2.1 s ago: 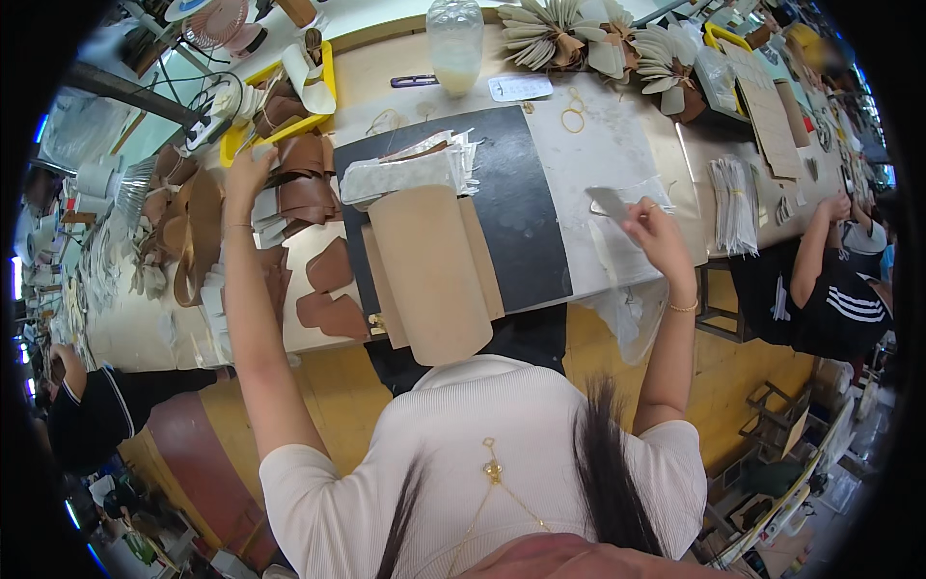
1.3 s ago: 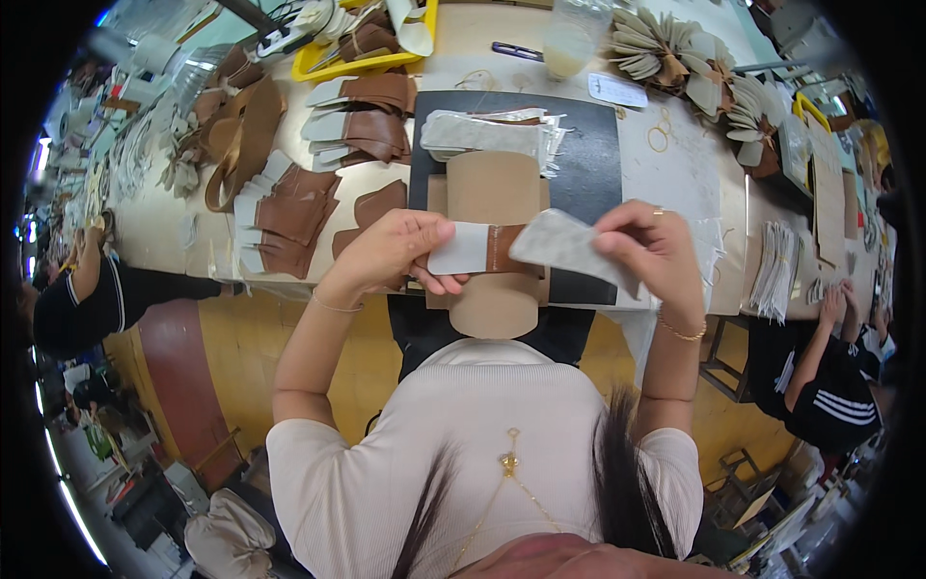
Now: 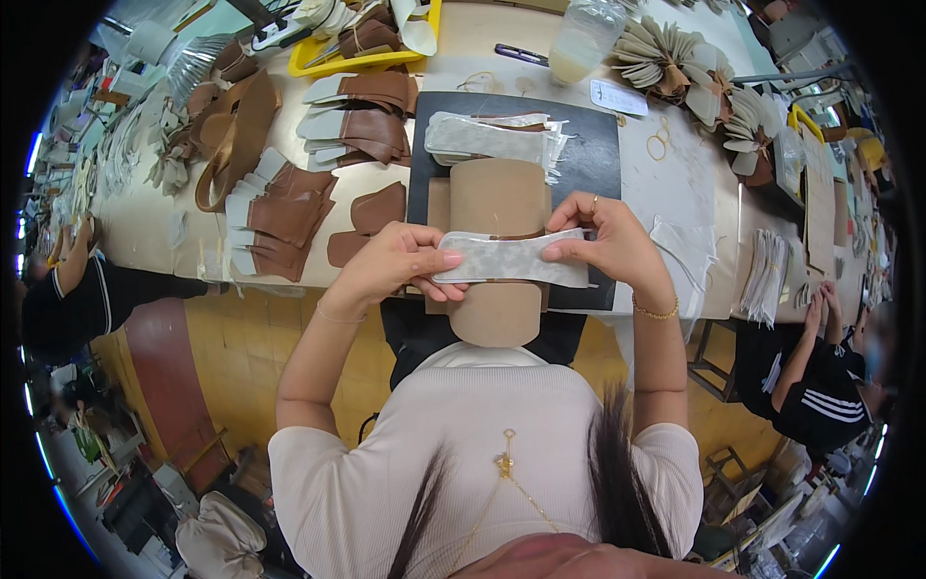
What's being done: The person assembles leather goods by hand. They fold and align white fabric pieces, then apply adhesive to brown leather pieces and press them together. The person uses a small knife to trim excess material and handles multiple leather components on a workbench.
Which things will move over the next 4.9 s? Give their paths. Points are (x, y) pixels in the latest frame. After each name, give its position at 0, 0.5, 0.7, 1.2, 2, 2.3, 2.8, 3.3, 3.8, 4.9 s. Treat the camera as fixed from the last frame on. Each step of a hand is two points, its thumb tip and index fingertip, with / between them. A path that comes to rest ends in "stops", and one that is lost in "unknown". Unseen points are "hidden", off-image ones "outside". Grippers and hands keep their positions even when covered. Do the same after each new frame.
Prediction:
white fabric lining piece: (511, 259) (521, 252) (490, 255) (500, 202) (491, 138) stops
brown leather piece with white tip: (508, 239) (509, 213) (510, 202) (511, 173) hidden hidden hidden hidden hidden hidden
white fabric lining piece: (681, 249) (681, 249) (681, 249) (681, 249) (677, 241) (673, 242) (659, 271) (683, 227) (515, 275) (510, 268)
brown leather piece with white tip: (362, 87) (362, 87) (362, 87) (362, 87) (362, 87) (373, 87) (377, 84) (480, 127) (485, 241) (507, 246)
left hand: (457, 254)/(460, 264) (448, 252)/(453, 252) (443, 255)/(452, 260) (452, 187)/(465, 191) (329, 92)/(308, 83) (319, 87)/(315, 80) (351, 84)/(342, 80) (422, 123)/(433, 126) (428, 200)/(464, 256) (459, 254)/(464, 265)
right hand: (546, 253)/(556, 231) (460, 343)/(432, 277) (473, 345)/(452, 267) (658, 235)/(658, 205) (679, 259)/(688, 242) (679, 258)/(689, 248) (665, 287)/(675, 280) (689, 232)/(690, 228) (525, 268)/(536, 261) (542, 261)/(554, 250)

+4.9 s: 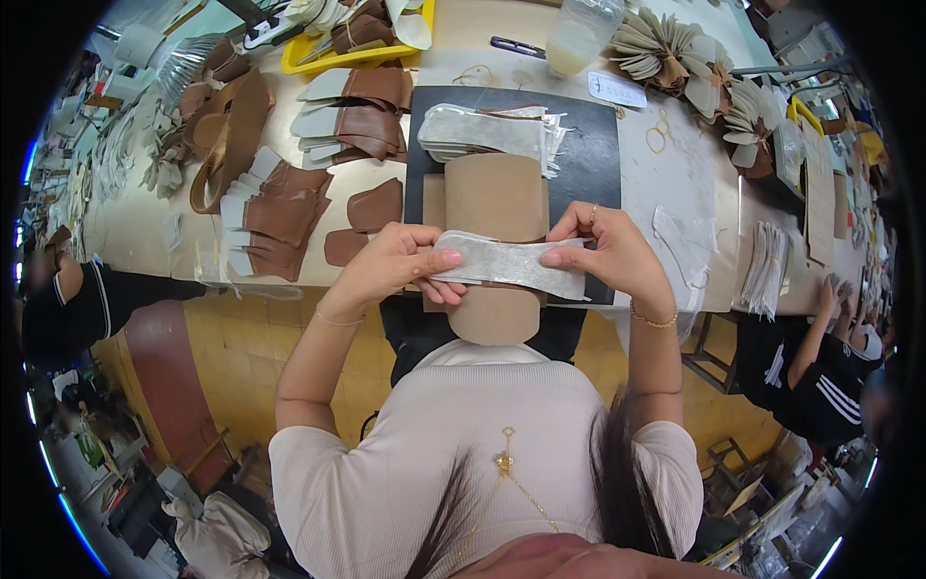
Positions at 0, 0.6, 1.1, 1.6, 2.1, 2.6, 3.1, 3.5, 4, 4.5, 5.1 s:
white fabric lining piece: (509, 263) (497, 265) (482, 263) (525, 145) (486, 131) stops
brown leather piece with white tip: (506, 242) (496, 288) (478, 286) hidden hidden hidden hidden hidden hidden hidden hidden
white fabric lining piece: (683, 240) (683, 240) (683, 240) (683, 240) (677, 229) (673, 236) (692, 227) (689, 225) (680, 218) (580, 256) (500, 285)
brown leather piece with white tip: hidden hidden hidden (277, 221) (277, 221) (267, 219) (264, 218) (280, 199) (308, 223) (495, 282) (466, 251)
left hand: (458, 251)/(463, 262) (448, 253)/(456, 260) (439, 259)/(449, 261) (456, 130)/(450, 146) (284, 153)/(265, 154) (241, 200)/(225, 206) (233, 202)/(244, 196) (260, 190)/(274, 186) (274, 222)/(304, 196) (457, 251)/(462, 271) (436, 223)/(462, 274)
right hand: (542, 257)/(554, 245) (536, 255)/(559, 202) (485, 346)/(488, 244) (657, 237)/(673, 212) (679, 252)/(690, 237) (685, 255)/(692, 245) (696, 232)/(701, 226) (692, 224)/(693, 230) (684, 218)/(684, 216) (600, 252)/(603, 249) (510, 273)/(517, 268)

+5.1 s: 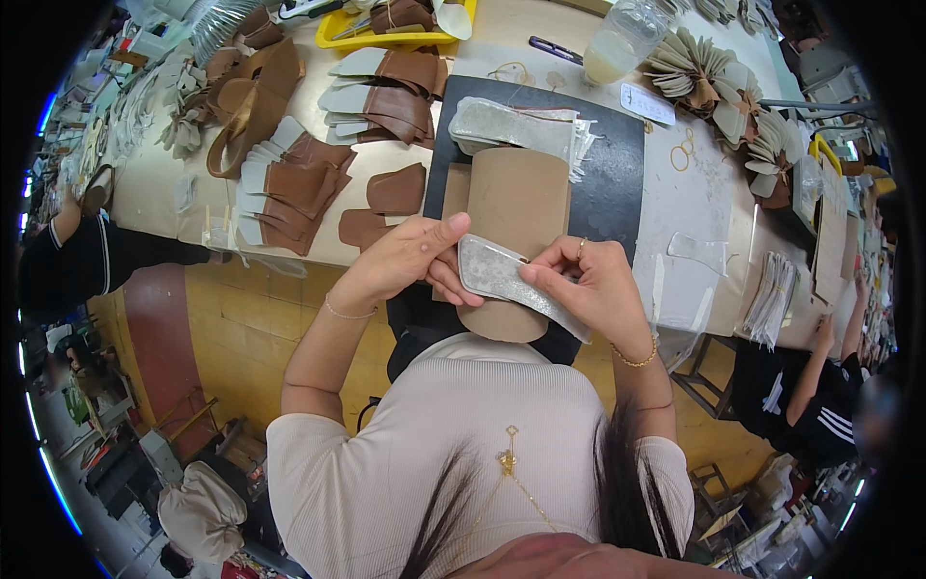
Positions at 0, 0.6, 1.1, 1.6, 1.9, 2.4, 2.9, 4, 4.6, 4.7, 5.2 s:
white fabric lining piece: (518, 281) (512, 282) (500, 281) (498, 282) (478, 278) (545, 270) (499, 281) (544, 172) (519, 124) stops
brown leather piece with white tip: (489, 243) (514, 262) (511, 263) (516, 264) (514, 274) (510, 290) (507, 307) hidden hidden hidden hidden
white fabric lining piece: (697, 250) (697, 250) (697, 250) (697, 250) (697, 250) (697, 250) (697, 250) (697, 250) (697, 250) (697, 253) (717, 233)
yellow rubber band: hidden hidden hidden (621, 267) (696, 183) stops
left hand: (460, 212)/(478, 266) (456, 259)/(459, 262) (449, 259)/(454, 260) (439, 260)/(447, 259) (438, 265)/(446, 262) (442, 265)/(446, 269) (444, 264)/(448, 262) (448, 160)/(453, 147) (327, 77)/(323, 73) (289, 96)/(284, 91) (237, 162)/(230, 161)
right hand: (528, 271)/(535, 266) (555, 291)/(566, 267) (555, 305)/(557, 270) (639, 260)/(641, 246) (538, 287)/(553, 221) (455, 348)/(446, 271) (568, 282)/(601, 222) (682, 276)/(748, 241) (703, 265)/(697, 234) (698, 264)/(696, 241) (725, 249)/(729, 243)

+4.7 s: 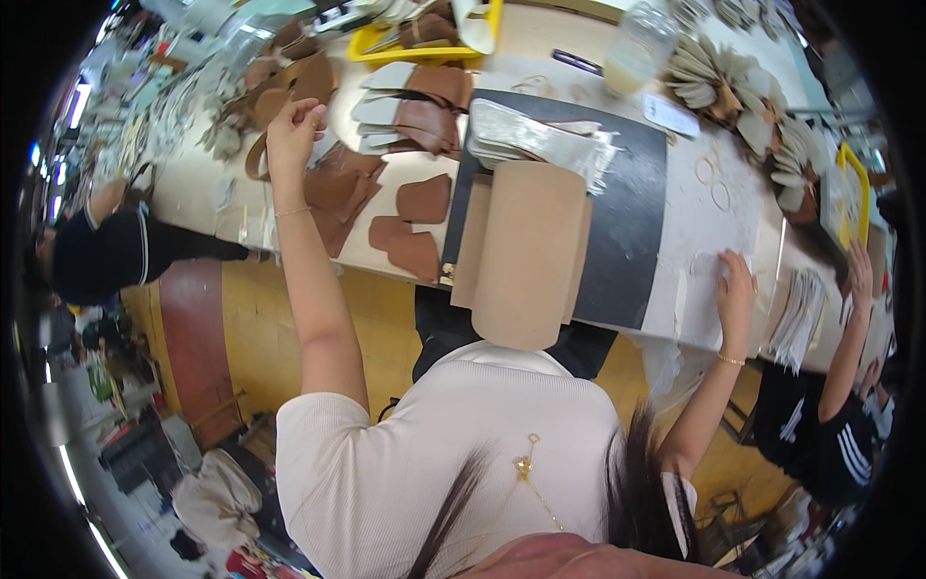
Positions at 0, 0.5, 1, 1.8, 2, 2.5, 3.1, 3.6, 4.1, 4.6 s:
white fabric lining piece: (721, 268) (729, 244) (712, 253) (714, 267) (720, 268) (721, 292) (485, 283) (493, 272) (524, 271) (509, 266)
brown leather piece with white tip: (417, 80) (417, 80) (425, 80) (432, 73) (417, 38) (532, 270) (504, 239) (510, 241) (534, 252) hidden
left hand: (323, 107)/(319, 102) (274, 166)/(268, 165) (400, 76)/(377, 71) (411, 61)/(416, 65) (390, 34)/(402, 38) (494, 255)/(494, 253) (464, 209)/(492, 263) (477, 230)/(492, 264) (475, 251)/(480, 263) (467, 254)/(471, 261)
right hand: (724, 281)/(722, 257) (749, 264)/(753, 258) (733, 268)/(736, 260) (719, 270)/(721, 266) (719, 271)/(723, 265) (722, 262)/(722, 258) (532, 259)/(540, 255) (529, 256)/(539, 252) (570, 280)/(582, 247) (520, 307)/(529, 237)

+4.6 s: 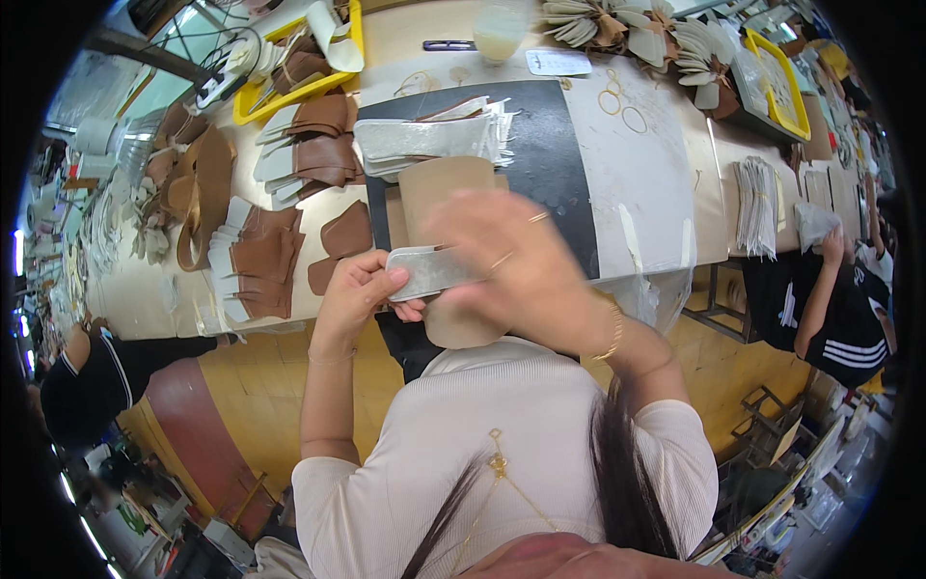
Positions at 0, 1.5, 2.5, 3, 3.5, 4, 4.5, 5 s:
stack of fabric-lined leather pieces: (433, 138) (411, 144) (420, 133) (498, 88) (503, 122) (503, 113) (456, 46) (465, 49)
left hand: (400, 271)/(407, 276) (351, 148)/(386, 145) (375, 124)/(378, 115) (427, 121)/(413, 87) (456, 168)/(449, 122) (425, 144)/(410, 106) (427, 46)/(426, 15) (510, 82)/(470, 30)
right hand: (464, 304)/(443, 235) (431, 145)/(426, 126) (440, 148)/(432, 126) (486, 96)/(495, 58) (531, 143)/(534, 78) (516, 148)/(543, 102) (476, 36)/(459, 33) (471, 61)/(480, 22)

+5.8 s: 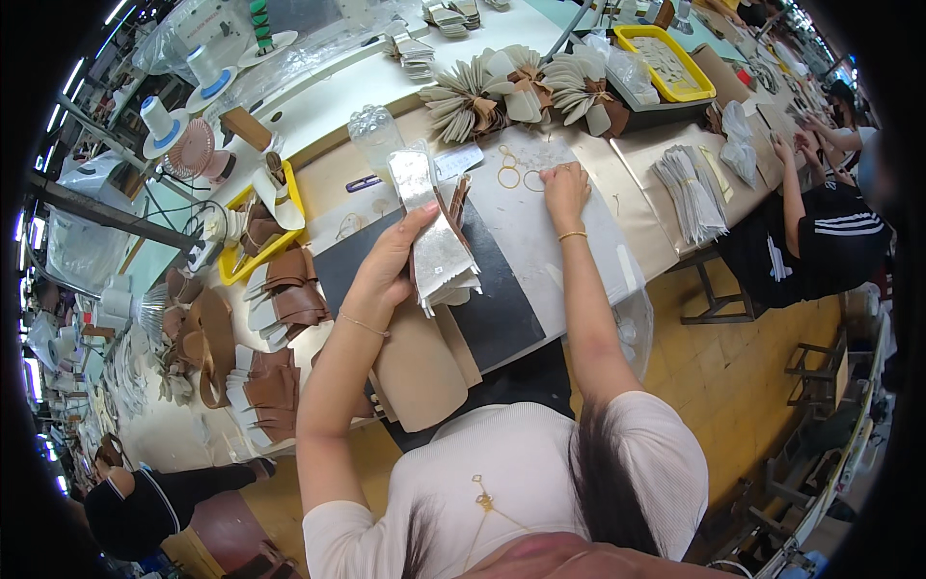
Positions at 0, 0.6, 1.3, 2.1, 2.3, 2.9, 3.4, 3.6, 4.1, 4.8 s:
stack of fabric-lined leather pieces: (437, 232) (437, 225) (435, 242) (472, 271) (446, 303) (433, 242) (487, 195) (514, 41) (345, 86) (312, 113)
yellow rubber band: (535, 181) (532, 213) (519, 317) hidden hidden hidden (487, 202) (506, 38) hidden hidden
left hand: (435, 205)/(447, 213) (418, 252)/(452, 216) (432, 229)/(443, 226) (462, 281)/(462, 272) (466, 262)/(475, 252) (452, 225)/(469, 223) (464, 282)/(450, 218) (432, 281)/(418, 249) (407, 252)/(394, 262) (397, 237)/(386, 251)
right hand: (544, 175)/(555, 174) (486, 223)/(464, 188) (557, 365)/(505, 326) (527, 260)/(497, 158) (435, 308)/(403, 256) (481, 278)/(482, 251) (513, 252)/(503, 207) (554, 97)/(543, 89) (350, 76)/(350, 90) (308, 107)/(320, 111)

